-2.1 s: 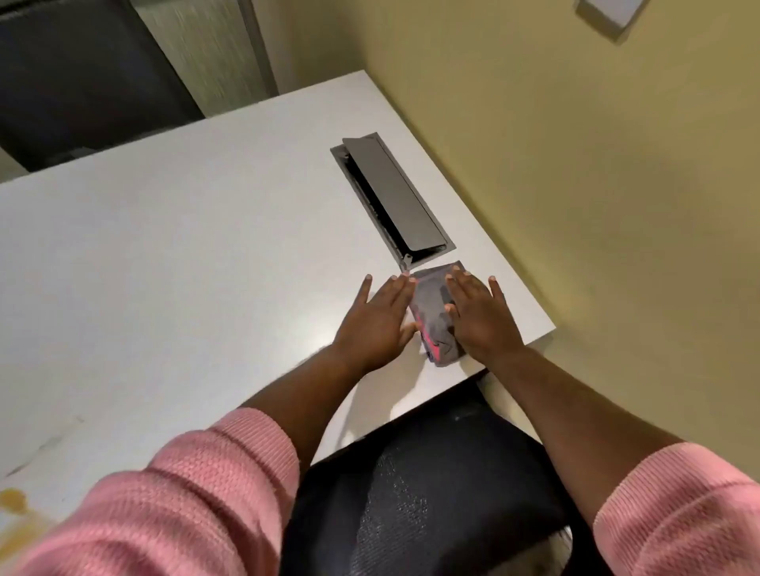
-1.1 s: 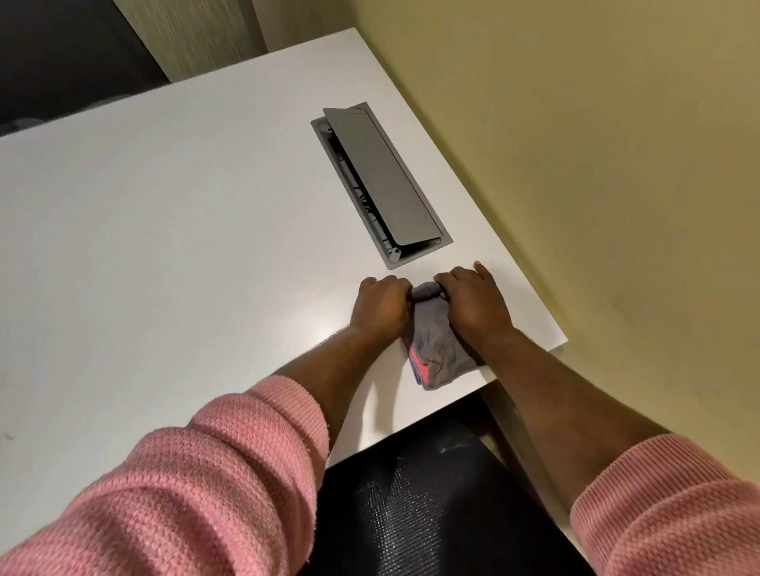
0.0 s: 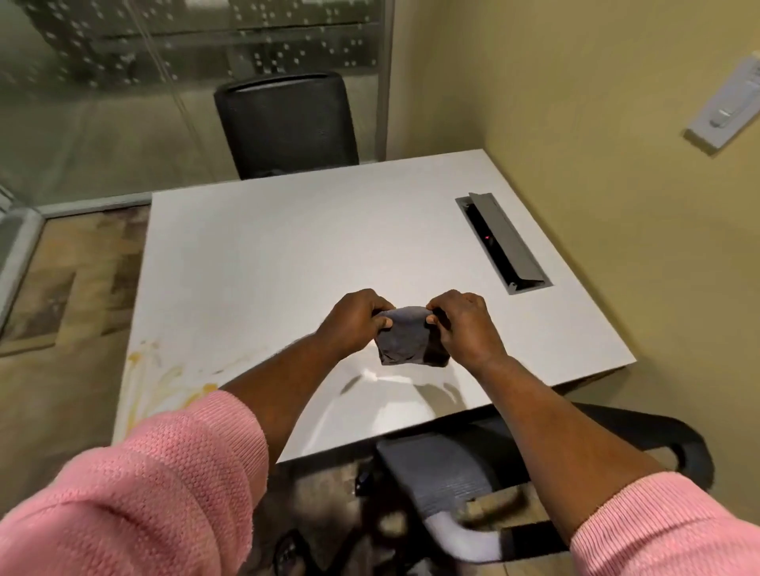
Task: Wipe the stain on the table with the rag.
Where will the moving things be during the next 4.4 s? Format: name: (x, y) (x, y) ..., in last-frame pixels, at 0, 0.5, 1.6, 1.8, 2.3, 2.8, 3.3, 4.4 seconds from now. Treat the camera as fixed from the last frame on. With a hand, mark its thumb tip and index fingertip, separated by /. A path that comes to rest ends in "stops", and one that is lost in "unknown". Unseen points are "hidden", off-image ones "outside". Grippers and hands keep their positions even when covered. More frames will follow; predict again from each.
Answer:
gray rag with pink trim: (410, 336) (236, 428) (225, 439) (235, 439) (248, 446) (267, 434) (281, 432) (303, 440)
left hand: (377, 326)/(385, 324) (207, 414)/(216, 403) (238, 435)/(229, 404) (256, 431)/(237, 401) (272, 438)/(250, 409) (294, 429)/(281, 399) (308, 426)/(297, 395) (326, 439)/(319, 409)
right hand: (434, 322)/(425, 313) (271, 408)/(261, 398) (298, 385)/(294, 368) (311, 383)/(307, 363) (312, 383)/(309, 362) (313, 384)/(310, 362) (313, 383)/(310, 361) (347, 379)/(340, 356)

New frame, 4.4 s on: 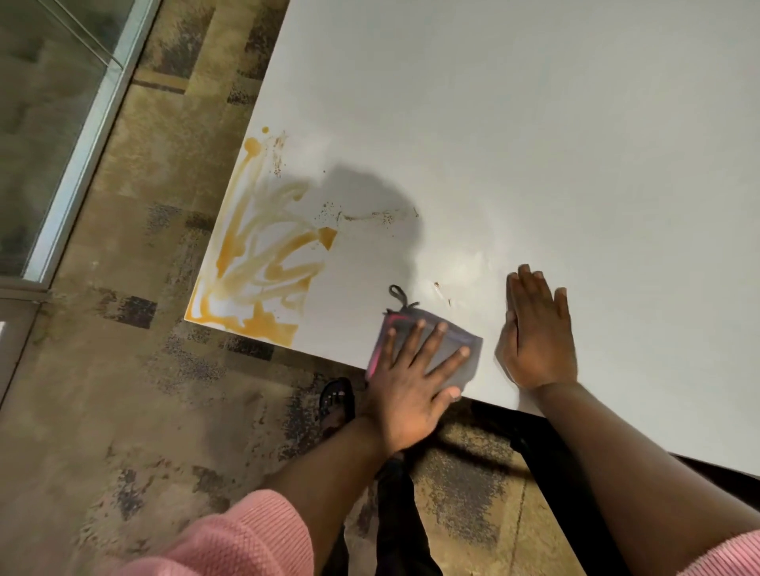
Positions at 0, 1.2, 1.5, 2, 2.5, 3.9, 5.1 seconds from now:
gray rag with pink trim: (423, 366) (350, 314) (302, 326) (267, 325) (243, 327) (254, 266) (351, 279)
left hand: (454, 383)/(461, 339) (378, 307)/(366, 267) (328, 312)/(309, 274) (286, 302)/(262, 268) (263, 307)/(237, 277) (282, 251)/(257, 214) (377, 267)/(361, 224)
right hand: (514, 318)/(517, 279) (417, 286)/(426, 254) (415, 289)/(426, 253) (412, 289)/(425, 251) (354, 304)/(359, 268) (345, 308)/(351, 268) (394, 276)/(409, 238)

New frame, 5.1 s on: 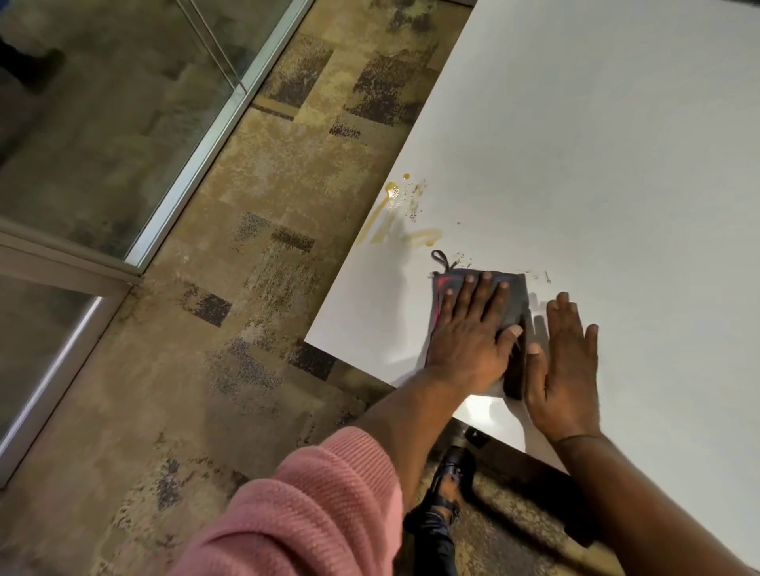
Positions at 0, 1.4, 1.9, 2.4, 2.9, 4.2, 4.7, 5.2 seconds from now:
gray rag with pink trim: (477, 333) (461, 294) (426, 243) (423, 192) (378, 248) (385, 253) (344, 330) (355, 350)
left hand: (509, 327)/(496, 281) (400, 315)/(377, 278) (401, 315)/(380, 277) (400, 312)/(379, 279) (366, 297)/(339, 271) (389, 204)/(375, 205) (345, 269)/(337, 280) (329, 317)/(309, 313)
right hand: (536, 343)/(552, 305) (441, 304)/(453, 261) (409, 253)/(417, 215) (406, 197)/(411, 160) (367, 267)/(360, 230) (435, 274)/(438, 240) stops

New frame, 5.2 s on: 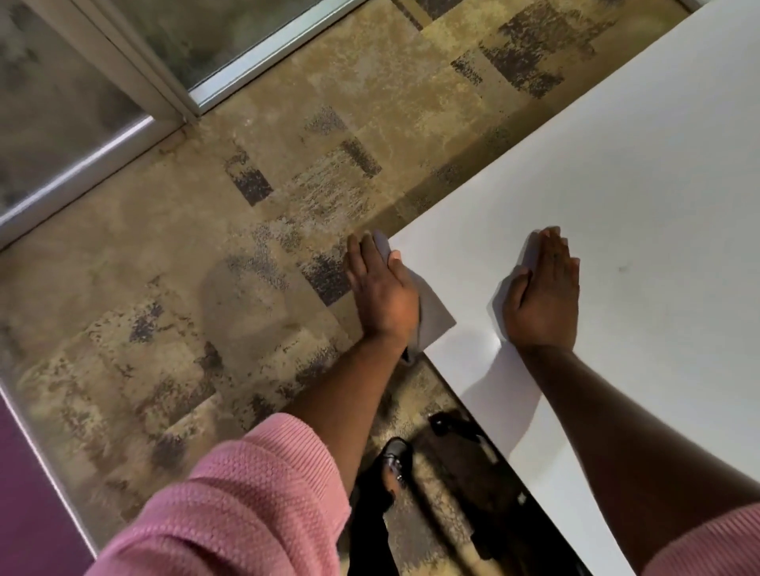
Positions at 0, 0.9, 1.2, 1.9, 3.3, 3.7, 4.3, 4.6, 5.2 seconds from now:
gray rag with pink trim: (401, 299) (496, 428) (429, 334) (494, 294) (557, 272) (599, 236) (645, 305) (622, 180) (648, 320)
left hand: (394, 254)/(373, 240) (479, 378)/(420, 360) (425, 286)/(381, 267) (570, 272)/(548, 229) (515, 224)/(520, 181) stops
right hand: (529, 270)/(550, 236) (530, 272)/(553, 235) (531, 272)/(551, 236) (600, 289)/(628, 262) (547, 257)/(590, 243) (597, 224)/(635, 204) (641, 281)/(689, 279) (608, 151)/(653, 150) (642, 301)/(691, 294)

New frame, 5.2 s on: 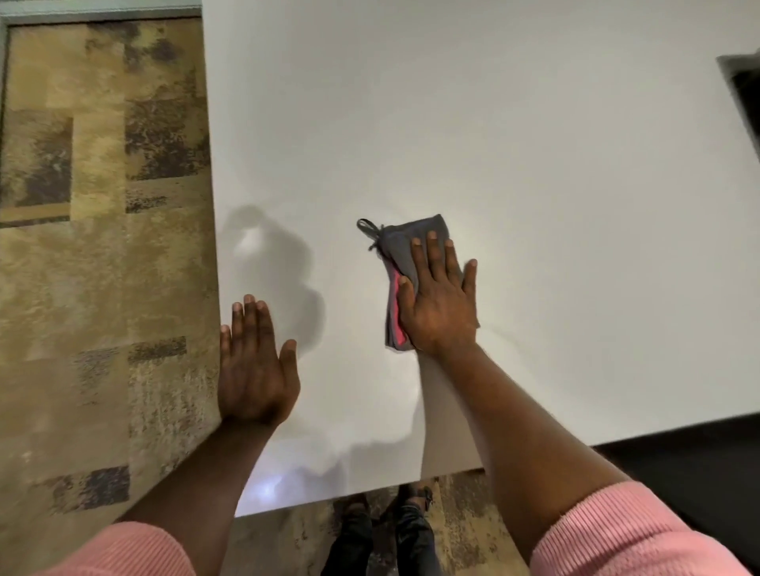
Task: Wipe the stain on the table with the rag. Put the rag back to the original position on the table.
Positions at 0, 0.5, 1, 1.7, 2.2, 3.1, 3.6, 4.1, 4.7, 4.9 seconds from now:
gray rag with pink trim: (425, 283) (396, 386) (529, 399) (375, 458) (440, 473) (442, 482) (517, 482) (632, 512) outside outside
left hand: (285, 341)/(253, 307) (285, 342)/(253, 306) (283, 343)/(251, 308) (297, 393)/(264, 354) (421, 441)/(438, 398) (408, 419)/(418, 410) (466, 437)/(460, 428) (601, 444)/(576, 430) outside outside
right hand: (409, 279)/(422, 241) (374, 389)/(393, 342) (519, 394)/(545, 358) (365, 471)/(368, 416) (484, 484)/(488, 448) (504, 481)/(498, 466) (593, 507)/(585, 488) outside/(750, 522) outside outside

